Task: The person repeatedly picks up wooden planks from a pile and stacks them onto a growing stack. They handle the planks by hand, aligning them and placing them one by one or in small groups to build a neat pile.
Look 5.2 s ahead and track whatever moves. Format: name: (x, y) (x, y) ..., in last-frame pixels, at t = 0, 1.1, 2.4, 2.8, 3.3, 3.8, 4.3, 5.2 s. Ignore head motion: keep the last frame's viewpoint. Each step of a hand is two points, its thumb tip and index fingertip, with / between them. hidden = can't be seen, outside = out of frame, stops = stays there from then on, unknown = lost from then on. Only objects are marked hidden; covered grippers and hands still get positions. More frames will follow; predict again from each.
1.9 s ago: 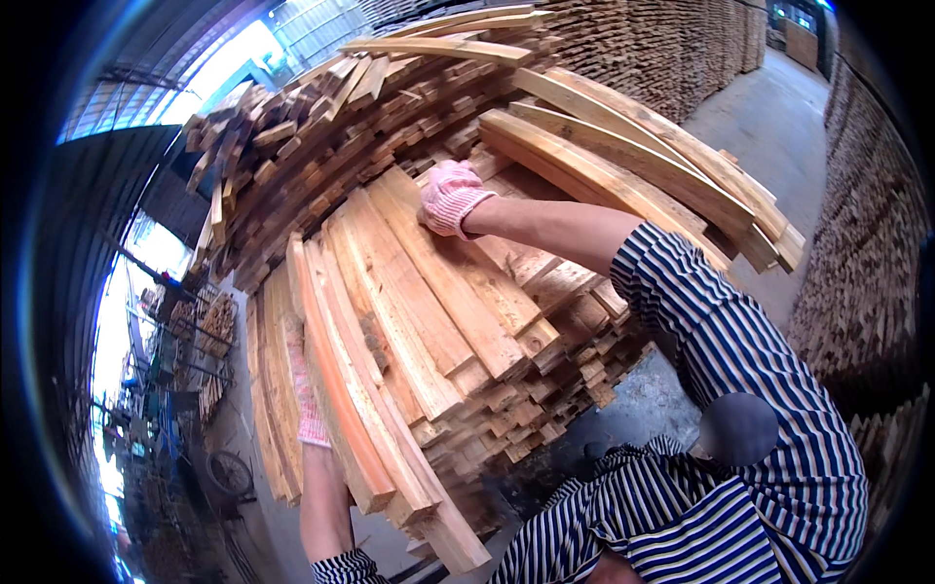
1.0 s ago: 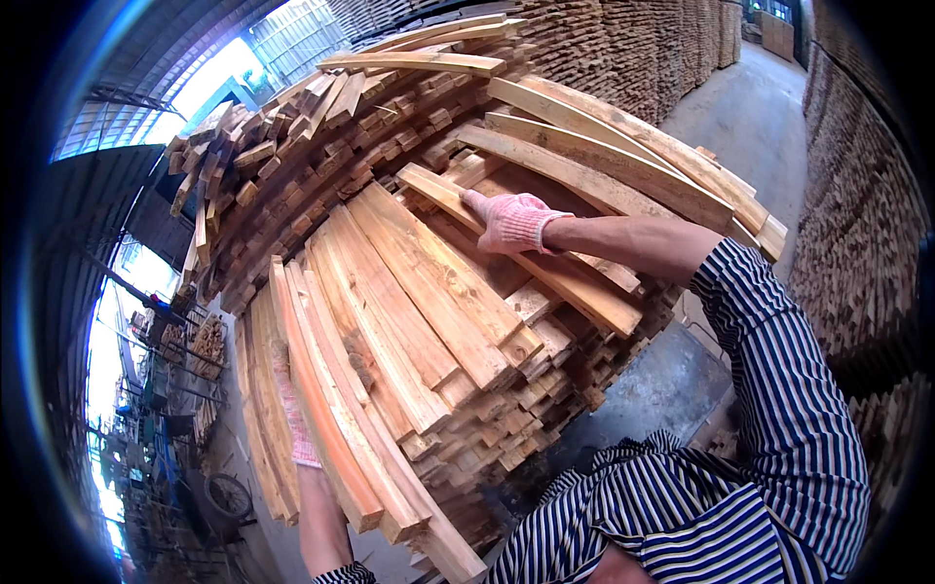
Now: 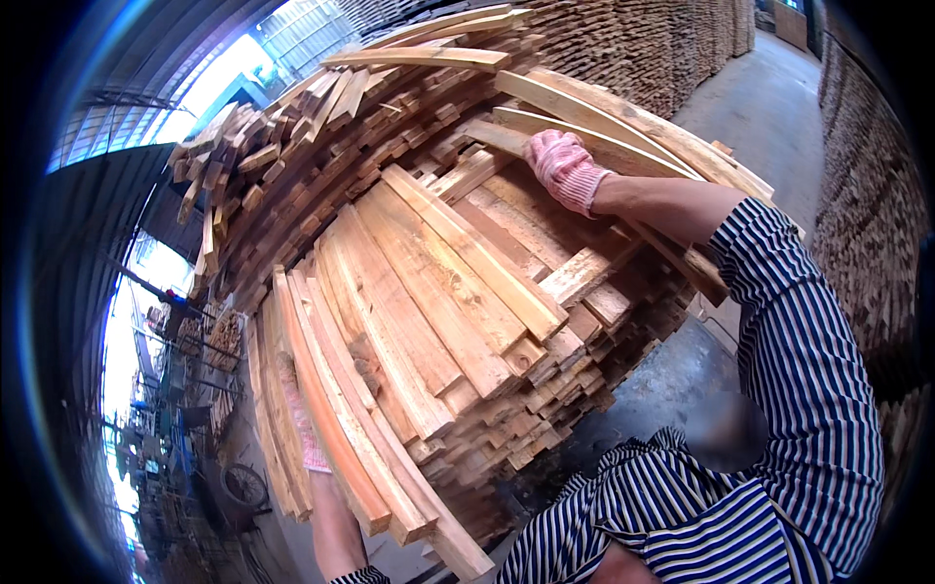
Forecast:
bundle of wooden slats: hidden hidden (380, 399) (381, 398) (333, 394) (297, 389) (330, 387) (314, 404)
pair of narrow wooden slats: hidden hidden hidden (319, 356) (291, 286) (303, 275) stops
pale brown wooden plank: (599, 190) (483, 230) stops
bark-edged wooden plank: (606, 147) (608, 210) hidden hidden hidden hidden hidden hidden
right hand: (538, 168)/(536, 152) (542, 187)/(531, 168) (323, 403)/(326, 341) (302, 378)/(275, 339) (313, 281)/(290, 272) (310, 399)/(270, 372) (384, 377)/(341, 367) (381, 369)/(330, 376)

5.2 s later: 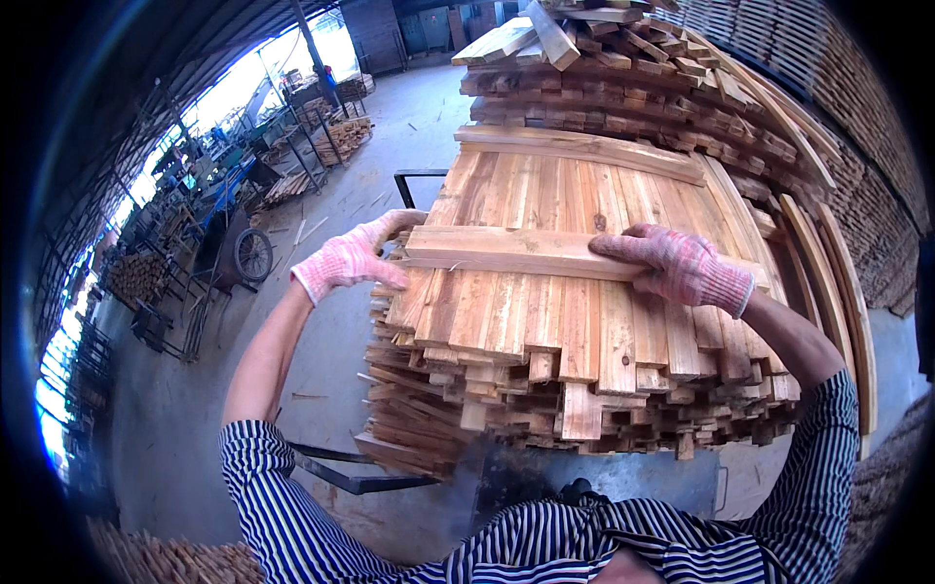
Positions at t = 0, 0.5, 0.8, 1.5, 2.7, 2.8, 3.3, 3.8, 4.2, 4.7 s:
bundle of wooden slats: (562, 254) (775, 295) stops
pair of narrow wooden slats: (581, 147) (581, 147) (590, 148) (638, 153) (654, 155) stops
pair of wide wooden planks: hidden hidden hidden hidden (815, 322) (818, 321) (796, 351) (781, 337) (760, 333) (770, 343)
bunch of thin wooden planks: hidden hidden hidden hidden (871, 327) (881, 329) (862, 346) (856, 349) (784, 286) (787, 289)
left hand: (413, 285)/(416, 219) (415, 235)/(427, 195) (529, 164)/(537, 124) (604, 148)/(614, 106) (831, 251)/(816, 253) (831, 246)/(819, 251) (816, 254)/(804, 261) (808, 251)/(797, 251) (786, 222)/(764, 230) (795, 238)/(778, 254)
right hand: (637, 284)/(595, 247) (631, 232)/(609, 187) (641, 166)/(621, 138) (842, 306)/(854, 284) (855, 294)/(853, 271) (864, 288)/(861, 267) (830, 280)/(815, 261) (823, 306)/(820, 260) (759, 239)/(752, 231) (789, 289)/(792, 264)

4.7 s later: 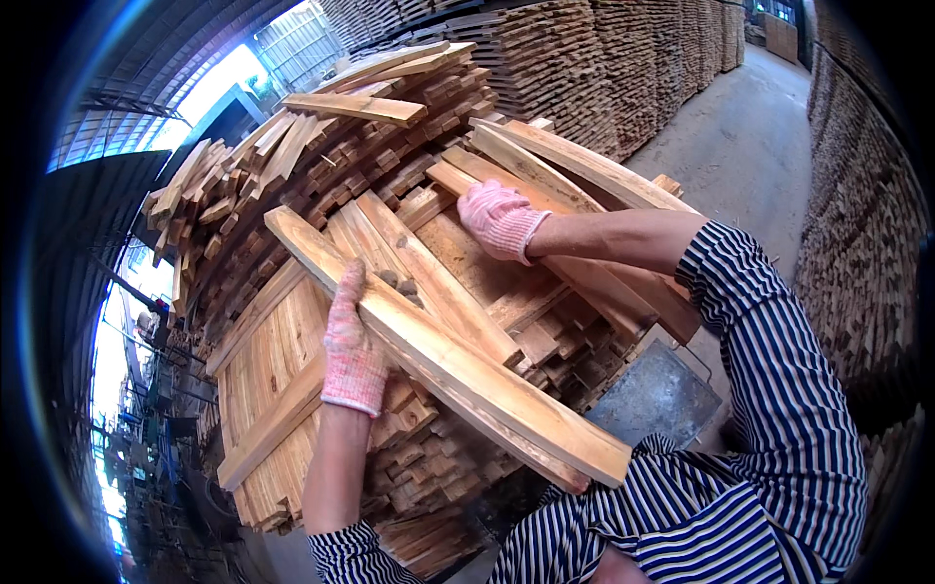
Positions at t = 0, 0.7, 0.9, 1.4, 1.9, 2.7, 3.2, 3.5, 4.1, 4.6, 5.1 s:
pair of wide wooden planks: (438, 358) (457, 361) (448, 363) (454, 360) (453, 348) (449, 362) (449, 363) (449, 358) (457, 364) (451, 370) (455, 358)
reddish wooden plank: (541, 245) (494, 268) (471, 285) (477, 279) hidden hidden hidden hidden hidden hidden hidden
orange wooden plank: (548, 204) (548, 204) (548, 204) (582, 248) (476, 269) stops
light tan wooden plank: hidden hidden hidden hidden (525, 191) (494, 255) (483, 255) stops
pale dark-edged wooden plank: (555, 178) (555, 178) (555, 178) (555, 178) (555, 178) (555, 178) (597, 224) (494, 245) (487, 250) stops
long pale wooden plank: (599, 168) (599, 168) (599, 168) (599, 168) (599, 168) (599, 168) (599, 168) (599, 168) (603, 168) (613, 201) (549, 248)
left hand: (355, 262)/(382, 274) (384, 274)/(408, 273) (379, 275)/(402, 279) (391, 271)/(413, 271) (387, 274)/(413, 271) (383, 279)/(411, 282) (387, 275)/(413, 276) (390, 278)/(413, 280) (385, 276)/(412, 280) (380, 282)/(407, 286) (392, 274)/(418, 275)
right hand: (492, 235)/(478, 210) (433, 240)/(434, 224) (430, 235)/(432, 222) (526, 219)/(516, 193) (400, 213)/(416, 211) (446, 229)/(456, 224) (535, 193)/(529, 177) (427, 207)/(438, 202) (554, 161)/(560, 149) (578, 201)/(569, 181) (491, 203)/(486, 197)

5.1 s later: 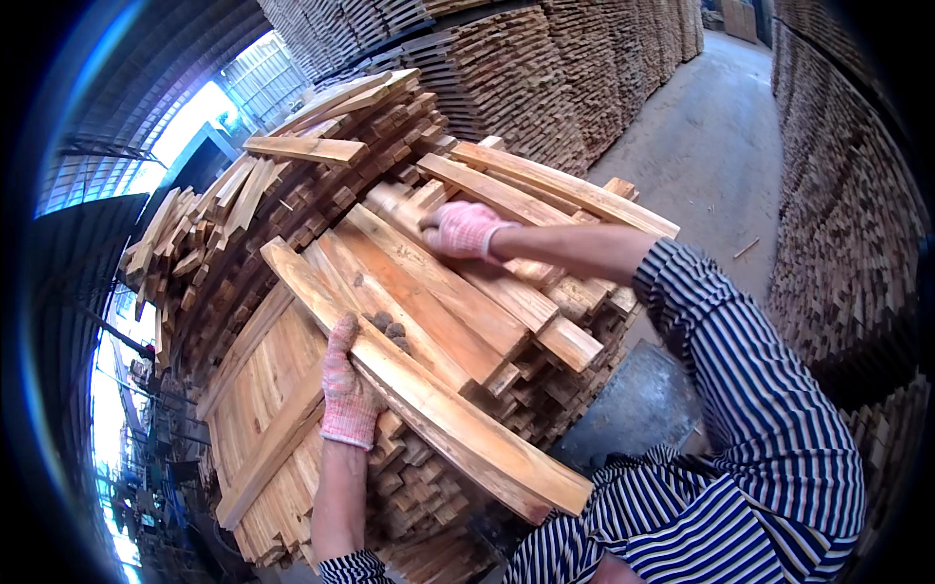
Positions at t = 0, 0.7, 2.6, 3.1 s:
pair of wide wooden planks: (416, 391) (415, 403) (478, 264) (479, 250)
long pale wooden plank: (485, 277) (509, 285) stops
long tan wooden plank: (511, 197) (471, 248) hidden (463, 263)
left hand: (346, 318)/(373, 315) (333, 328)/(360, 328) (374, 197)/(395, 220) (610, 368)/(527, 321)
right hand: (438, 234)/(434, 227) (453, 223)/(458, 224) (430, 247)/(400, 219) (445, 220)/(449, 212)

